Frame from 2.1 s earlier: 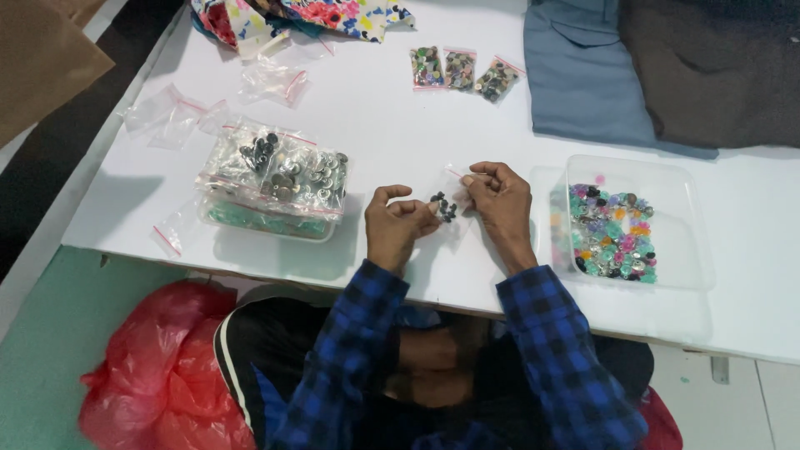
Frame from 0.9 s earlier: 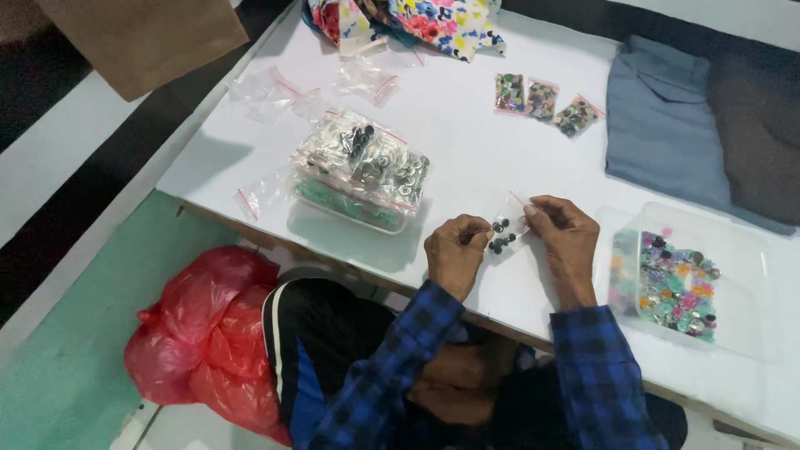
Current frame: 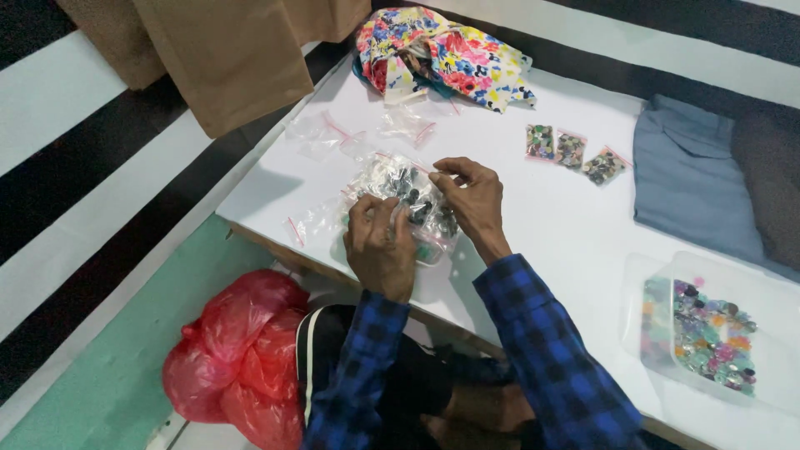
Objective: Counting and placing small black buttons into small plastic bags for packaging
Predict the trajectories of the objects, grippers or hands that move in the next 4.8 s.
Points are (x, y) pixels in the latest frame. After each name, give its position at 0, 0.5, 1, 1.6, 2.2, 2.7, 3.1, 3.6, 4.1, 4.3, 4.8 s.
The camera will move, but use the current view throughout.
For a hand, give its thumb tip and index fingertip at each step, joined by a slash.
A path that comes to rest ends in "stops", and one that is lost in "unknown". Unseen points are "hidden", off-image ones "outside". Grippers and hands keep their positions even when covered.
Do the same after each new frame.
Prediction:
left hand: (406, 211)/(397, 202) (407, 206)/(400, 201) (498, 238)/(492, 233) (614, 269)/(633, 254) (677, 299)/(688, 298) (680, 294)/(686, 293) (682, 298)/(687, 298) (696, 287)/(703, 289) (700, 293)/(696, 297) (705, 296)/(705, 294) (750, 295)/(761, 285)
right hand: (430, 177)/(436, 166) (432, 175)/(440, 164) (509, 194)/(503, 193) (644, 261)/(640, 246) (727, 317)/(724, 312) (737, 316)/(715, 300) (731, 319)/(720, 316) (763, 327)/(745, 329) (763, 335)/(744, 331) (770, 334)/(751, 326) (793, 304)/(779, 296)

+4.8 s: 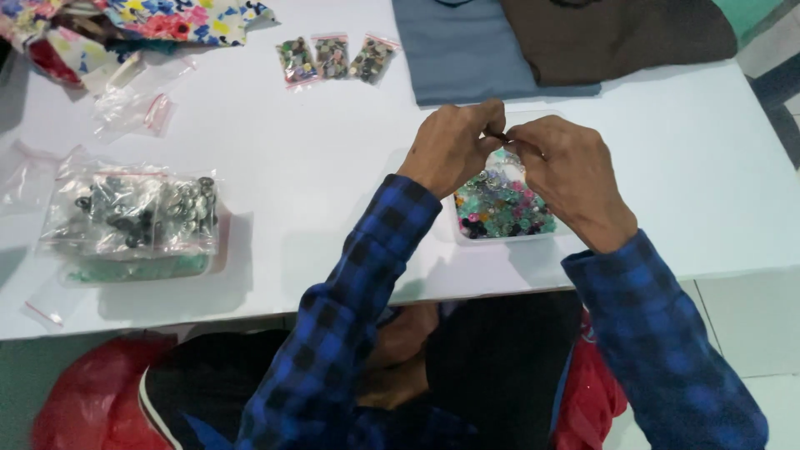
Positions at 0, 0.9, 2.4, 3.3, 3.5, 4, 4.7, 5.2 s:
small black button: (492, 134) (348, 212) hidden (349, 223) stops
small black button: (501, 138) (355, 207) hidden (358, 215) stops
small black button: (508, 140) (366, 206) hidden (366, 210) stops
left hand: (494, 142)/(496, 129) (338, 221)/(340, 209) (454, 178)/(462, 167) (464, 172)/(472, 148) (454, 168)/(476, 151) (469, 151)/(476, 154) (474, 152)/(479, 156) (356, 191)/(348, 184)
right hand: (518, 136)/(507, 135) (341, 216)/(336, 204) (491, 182)/(487, 183) (489, 170)/(476, 170) (504, 168)/(490, 169) (509, 180)/(504, 171) (498, 148)/(491, 141) (381, 213)/(373, 204)

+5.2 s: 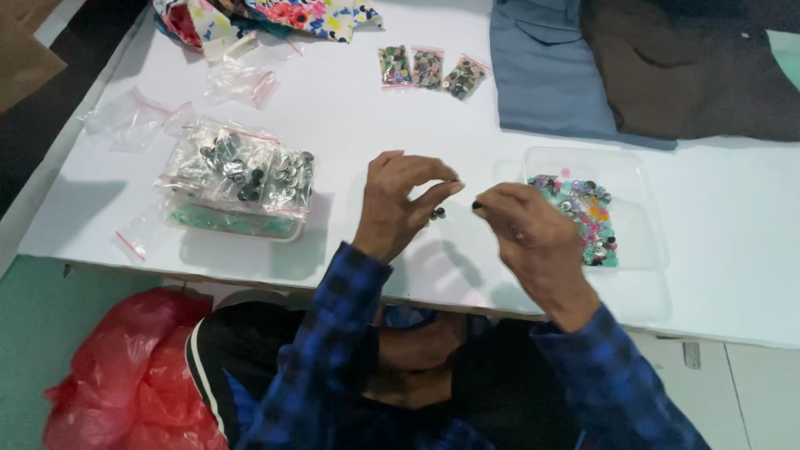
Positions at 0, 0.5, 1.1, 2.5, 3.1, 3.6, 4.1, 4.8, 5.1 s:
small black button: (458, 180) (430, 222) (423, 221) stops
small black button: (476, 205) (443, 222) stops
left hand: (463, 189)/(457, 180) (418, 230)/(418, 216) (418, 223)/(419, 209) (420, 227)/(414, 203) (451, 216)/(447, 194) (544, 205)/(552, 192) (541, 188)/(543, 181) (538, 168)/(557, 168) (535, 172)/(554, 169)
right hand: (482, 213)/(480, 203) (434, 225)/(435, 205) (431, 222)/(430, 203) (435, 225)/(434, 201) (512, 234)/(516, 220) (581, 184)/(565, 186) (578, 214)/(570, 207) (574, 199)/(568, 201) (559, 186)/(559, 181)

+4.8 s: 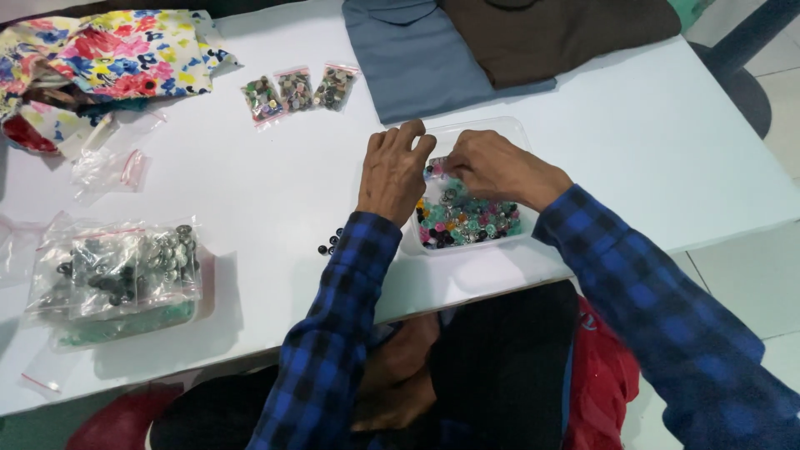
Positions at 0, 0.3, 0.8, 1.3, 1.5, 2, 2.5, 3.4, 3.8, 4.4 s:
small black button: hidden hidden hidden hidden (441, 163) (406, 143) (303, 243) (323, 242) stops
small black button: hidden hidden hidden (446, 167) (448, 168) (432, 136) (334, 244) (345, 234) stops
left hand: (414, 155)/(427, 150) (415, 158)/(428, 151) (432, 170)/(435, 156) (432, 168)/(437, 158) (430, 168)/(436, 164) (399, 150)/(398, 141) (295, 249)/(289, 247) (319, 260)/(311, 239) (324, 261)/(314, 238) (320, 265)/(295, 234)
right hand: (456, 173)/(454, 176) (443, 163)/(442, 159) (448, 173)/(446, 174) (450, 170)/(439, 165) (449, 166)/(442, 160) (425, 141)/(423, 132) (328, 259)/(319, 259) (328, 255)/(318, 232) (328, 255)/(317, 234) (311, 267)/(307, 229)

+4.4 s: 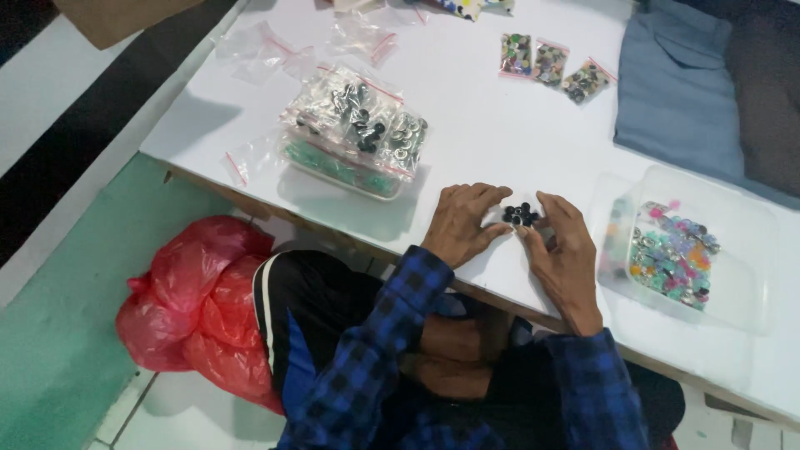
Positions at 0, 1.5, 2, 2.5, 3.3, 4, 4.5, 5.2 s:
small clear zip bag with red seal: (251, 160) (252, 235) (505, 243) (530, 236) (553, 190) (554, 216) (547, 218) (506, 202)
left hand: (512, 230)/(511, 191) (213, 237)/(204, 217) (490, 228)/(497, 225) (529, 226)/(532, 218) (539, 208)/(551, 206) (549, 221)/(565, 205) (539, 208)/(532, 206) (505, 191)/(508, 185)
right hand: (519, 227)/(538, 194) (278, 240)/(268, 234) (548, 250)/(544, 244) (551, 247)/(553, 241) (581, 221)/(588, 205) (589, 224)/(570, 218) (579, 223)/(562, 217) (547, 223)/(548, 216)

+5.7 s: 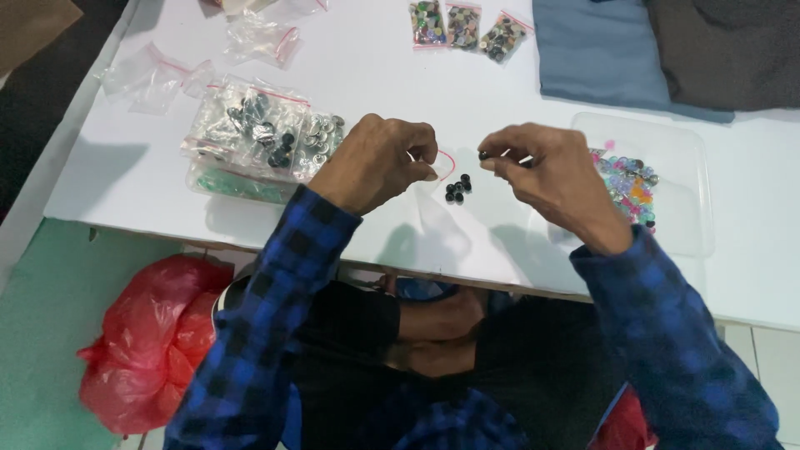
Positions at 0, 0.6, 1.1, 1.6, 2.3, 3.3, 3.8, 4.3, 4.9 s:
small black button: (450, 196) (450, 196) (450, 196) (450, 196) (450, 196) (447, 194) (457, 188) (460, 147) hidden
small black button: (459, 186) (459, 186) (479, 179) hidden hidden hidden hidden hidden hidden
small black button: (465, 177) (465, 177) (484, 176) hidden hidden hidden hidden hidden hidden
small black button: (450, 189) (450, 189) (450, 189) (450, 189) (450, 189) (451, 190) (463, 184) (466, 143) hidden
left hand: (427, 171)/(426, 165) (422, 170)/(421, 159) (421, 173)/(423, 162) (430, 174)/(431, 163) (415, 170)/(417, 162) (409, 167)/(411, 158) (409, 168)/(411, 160) (412, 170)/(412, 161) (438, 163)/(425, 154)
right hand: (488, 164)/(482, 146) (485, 163)/(472, 153) (484, 180)/(475, 178) (461, 158)/(445, 142) (467, 191)/(456, 186) (452, 197)/(442, 180) (460, 193)/(453, 184) (460, 154)/(462, 140) (441, 171)/(468, 115)

